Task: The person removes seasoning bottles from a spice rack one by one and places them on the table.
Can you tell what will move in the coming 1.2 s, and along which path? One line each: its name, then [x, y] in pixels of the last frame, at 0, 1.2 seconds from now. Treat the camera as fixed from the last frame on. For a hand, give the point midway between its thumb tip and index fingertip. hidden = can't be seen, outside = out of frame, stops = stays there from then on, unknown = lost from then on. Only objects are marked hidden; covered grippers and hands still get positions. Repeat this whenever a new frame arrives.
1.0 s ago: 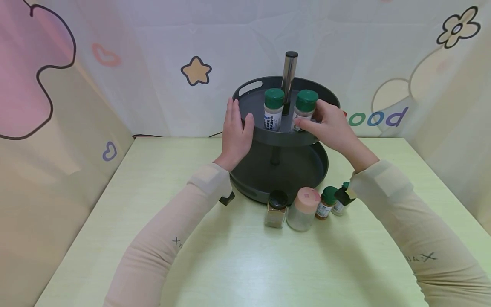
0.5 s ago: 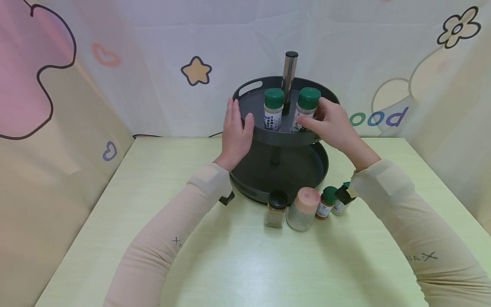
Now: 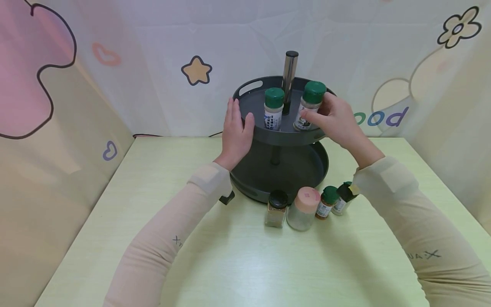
green-capped spice bottle with black-printed label: [310, 106] [322, 97]
right hand: [302, 109] [313, 97]

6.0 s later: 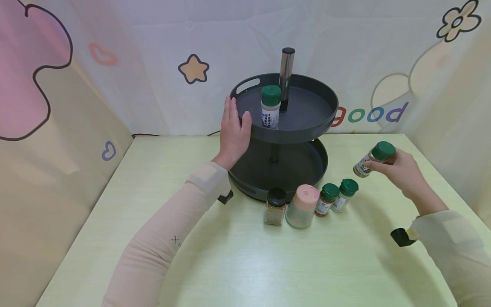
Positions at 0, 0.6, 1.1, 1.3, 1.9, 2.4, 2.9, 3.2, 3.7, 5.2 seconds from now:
green-capped spice bottle with black-printed label: [374, 159] [372, 168] [371, 175] [371, 178] [368, 184] [365, 188] stops
right hand: [363, 159] [361, 166] [358, 175] [357, 178] [355, 184] [352, 188] [352, 189] [351, 189] [351, 189] [357, 176]

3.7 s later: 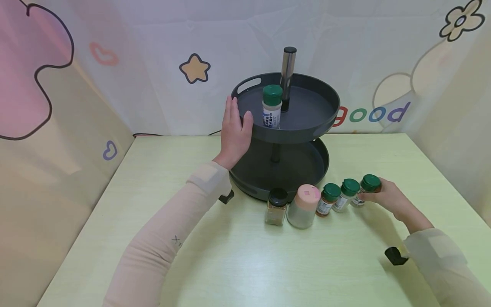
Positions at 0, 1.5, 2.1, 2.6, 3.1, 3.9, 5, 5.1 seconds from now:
right hand: [353, 189] [359, 176] [361, 168] [361, 162] [356, 156] [344, 144] [330, 129] [330, 128]

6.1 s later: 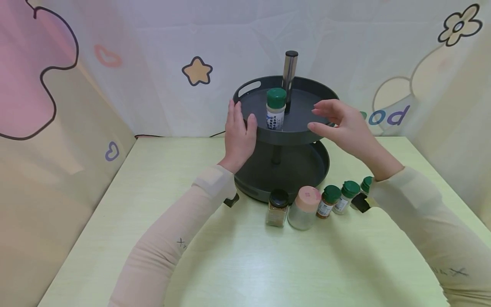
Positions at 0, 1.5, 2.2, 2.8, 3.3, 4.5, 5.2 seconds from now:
green-capped spice bottle with blue-and-white label: [275, 109] [275, 109] [278, 109] [278, 110] [280, 109] [289, 104] [294, 100]
right hand: [310, 118] [282, 114] [275, 118] [276, 120] [277, 118] [284, 107] [289, 103]

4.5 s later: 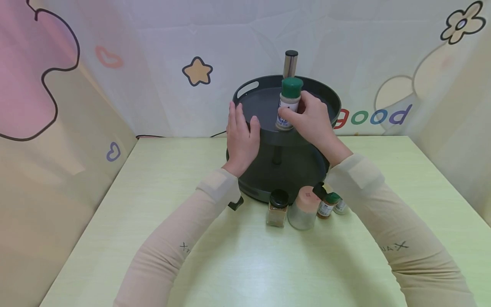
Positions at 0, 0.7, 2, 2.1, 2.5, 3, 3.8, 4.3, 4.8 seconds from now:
green-capped spice bottle with blue-and-white label: [288, 103] [294, 100] [316, 94] [318, 95] [325, 97] [333, 102] [351, 111] [359, 118] [364, 125]
right hand: [284, 107] [288, 103] [307, 96] [308, 97] [315, 98] [322, 104] [338, 113] [347, 119] [352, 126]

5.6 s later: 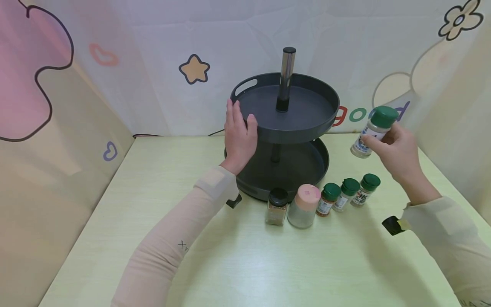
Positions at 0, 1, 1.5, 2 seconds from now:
green-capped spice bottle with blue-and-white label: [374, 131] [387, 139] [394, 143] [402, 148]
right hand: [359, 132] [373, 139] [378, 144] [384, 147]

